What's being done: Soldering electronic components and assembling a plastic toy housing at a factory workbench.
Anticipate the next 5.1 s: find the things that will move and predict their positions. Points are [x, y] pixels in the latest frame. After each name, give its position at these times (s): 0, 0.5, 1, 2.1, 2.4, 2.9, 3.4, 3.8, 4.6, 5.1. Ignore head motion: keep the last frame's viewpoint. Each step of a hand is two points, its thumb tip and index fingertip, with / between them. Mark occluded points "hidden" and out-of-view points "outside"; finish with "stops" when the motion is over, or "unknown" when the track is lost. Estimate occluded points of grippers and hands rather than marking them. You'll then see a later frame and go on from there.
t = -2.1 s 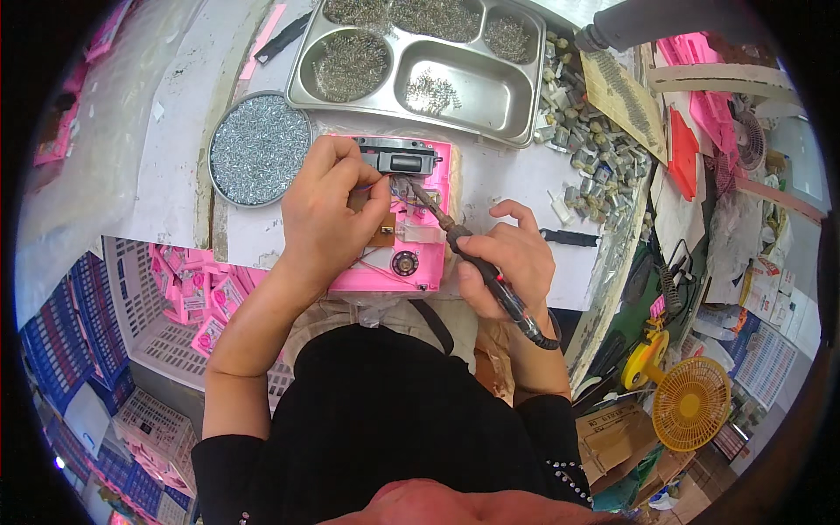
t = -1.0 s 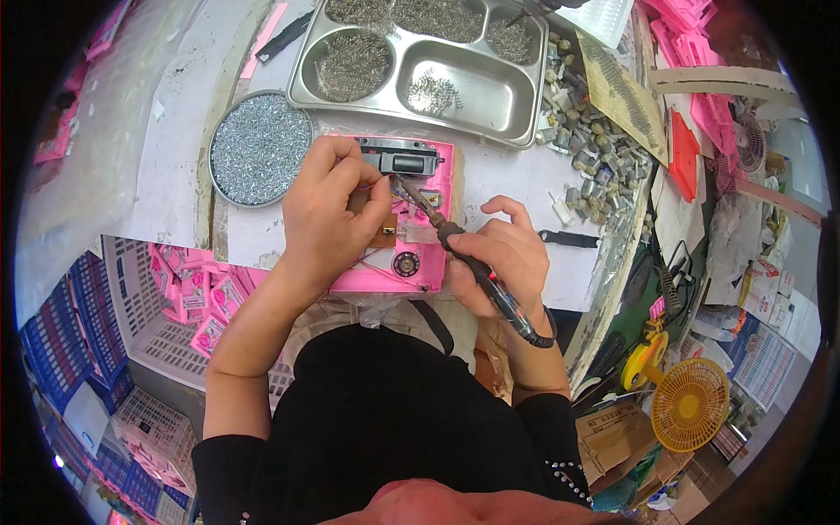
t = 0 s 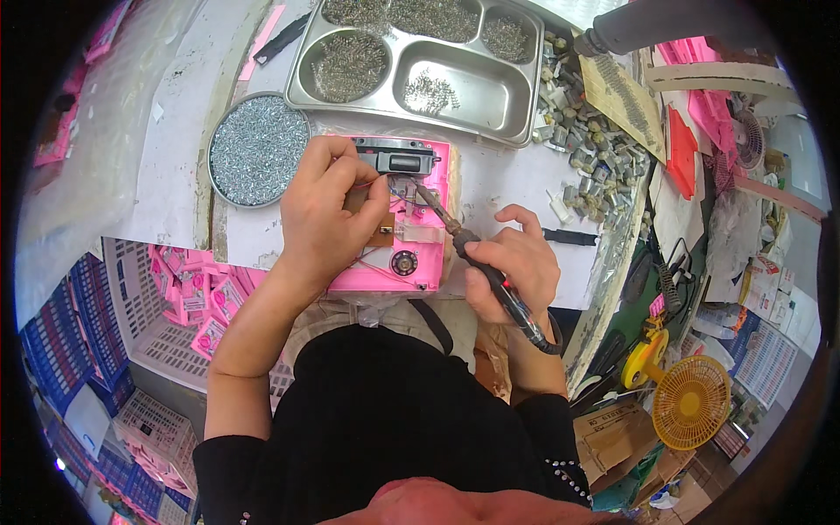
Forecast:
black soldering iron: [483, 261] [527, 289] [469, 221] [415, 261] [419, 254] [508, 288] [498, 295] [496, 296] [513, 294] [505, 296]
left hand: [376, 182]/[368, 177] [406, 236]/[414, 224] [407, 229]/[412, 219] [389, 240]/[390, 225] [391, 237]/[390, 227] [389, 246]/[392, 239] [389, 247]/[396, 237] [395, 244]/[398, 233] [377, 238]/[388, 231] [384, 251]/[393, 243]
right hand: [468, 263]/[471, 246] [514, 293]/[525, 276] [438, 228]/[456, 191] [403, 278]/[393, 240] [406, 275]/[396, 239] [484, 289]/[496, 263] [479, 296]/[482, 276] [477, 296]/[478, 276] [494, 292]/[499, 273] [487, 297]/[492, 277]

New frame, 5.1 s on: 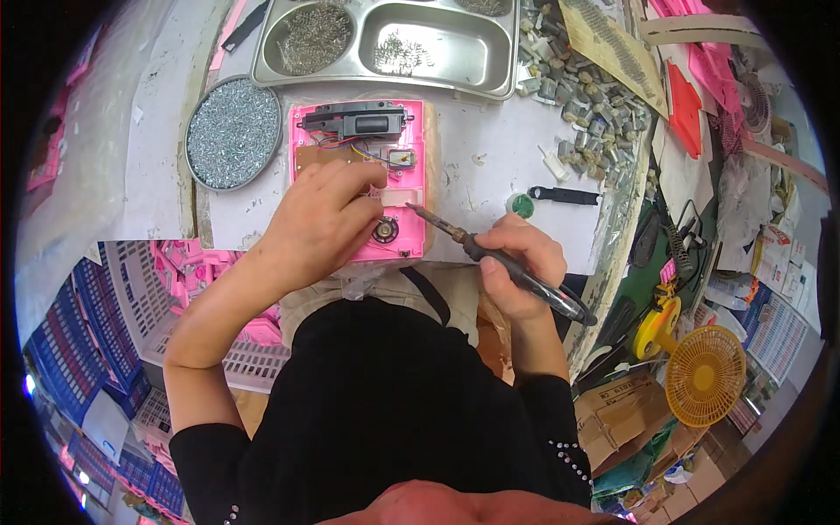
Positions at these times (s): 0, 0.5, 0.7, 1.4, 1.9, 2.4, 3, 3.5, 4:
black soldering iron: [496, 260] [477, 265] [472, 261] [480, 257] [509, 266] [503, 265] [472, 265] [481, 271] [509, 286]
right hand: [477, 262]/[480, 240] [458, 268]/[457, 245] [455, 266]/[452, 245] [458, 257]/[457, 238] [490, 267]/[494, 246] [482, 267]/[484, 243] [456, 268]/[456, 247] [463, 271]/[463, 253] [491, 284]/[495, 264]

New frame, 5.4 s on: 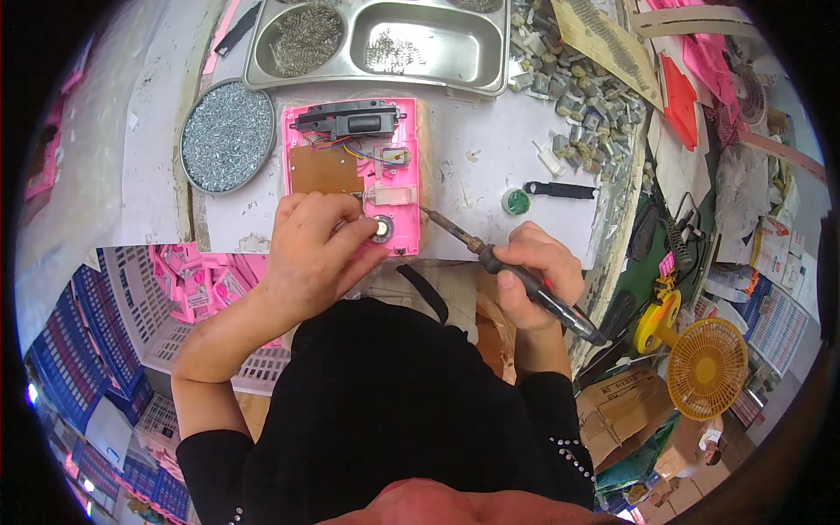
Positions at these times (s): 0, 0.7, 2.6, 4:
black soldering iron: [511, 272] [505, 271] [459, 254] [693, 318]
left hand: [369, 249]/[374, 228] [363, 220]/[369, 209] [364, 223]/[368, 212] [353, 213]/[358, 200]
right hand: [495, 271]/[500, 249] [486, 269]/[490, 249] [457, 262]/[453, 241] [691, 291]/[691, 292]

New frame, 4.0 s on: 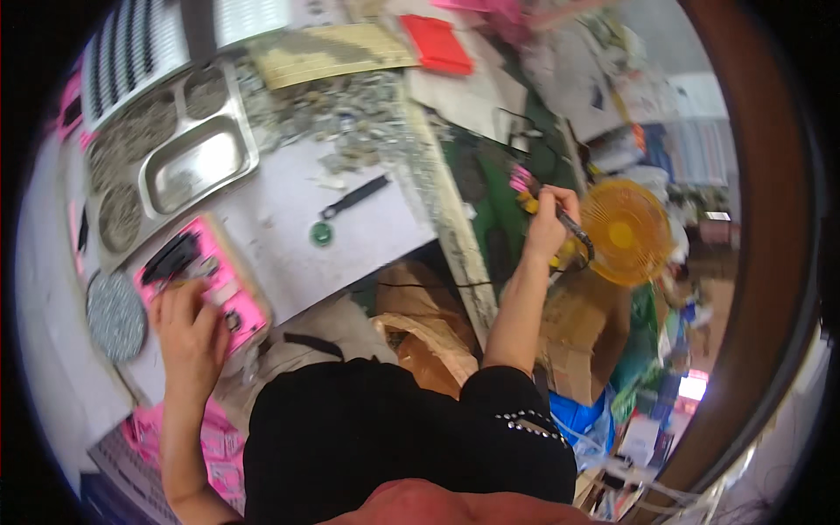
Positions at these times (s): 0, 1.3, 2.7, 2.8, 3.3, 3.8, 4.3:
black soldering iron: [558, 213] [497, 168] stops
left hand: [218, 321]/[213, 310] [230, 336]/[224, 315] [211, 285]/[205, 273] [208, 283]/[201, 273] [210, 293]/[199, 277] [227, 297]/[208, 277] [225, 298]/[213, 267]
right hand: [549, 192]/[550, 192] [242, 308]/[221, 295] [236, 262]/[236, 251] [232, 262]/[234, 252] [229, 259]/[237, 250] stops

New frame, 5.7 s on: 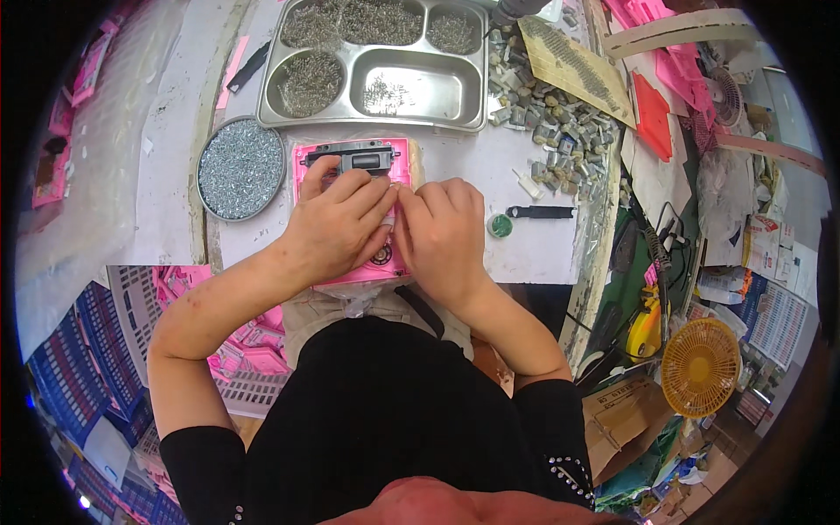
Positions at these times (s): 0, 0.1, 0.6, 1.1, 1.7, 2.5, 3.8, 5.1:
left hand: [380, 228]/[392, 189] [380, 231]/[394, 189] [371, 229]/[385, 191] [372, 231]/[376, 203] [230, 491]/[123, 468] outside outside [356, 277]/[361, 243]
right hand: [401, 212]/[398, 190] [408, 208]/[407, 189] [402, 185]/[414, 186] [399, 198]/[403, 184] [425, 211]/[430, 179] [344, 276]/[329, 250] [434, 274]/[432, 253] [463, 248]/[466, 232]

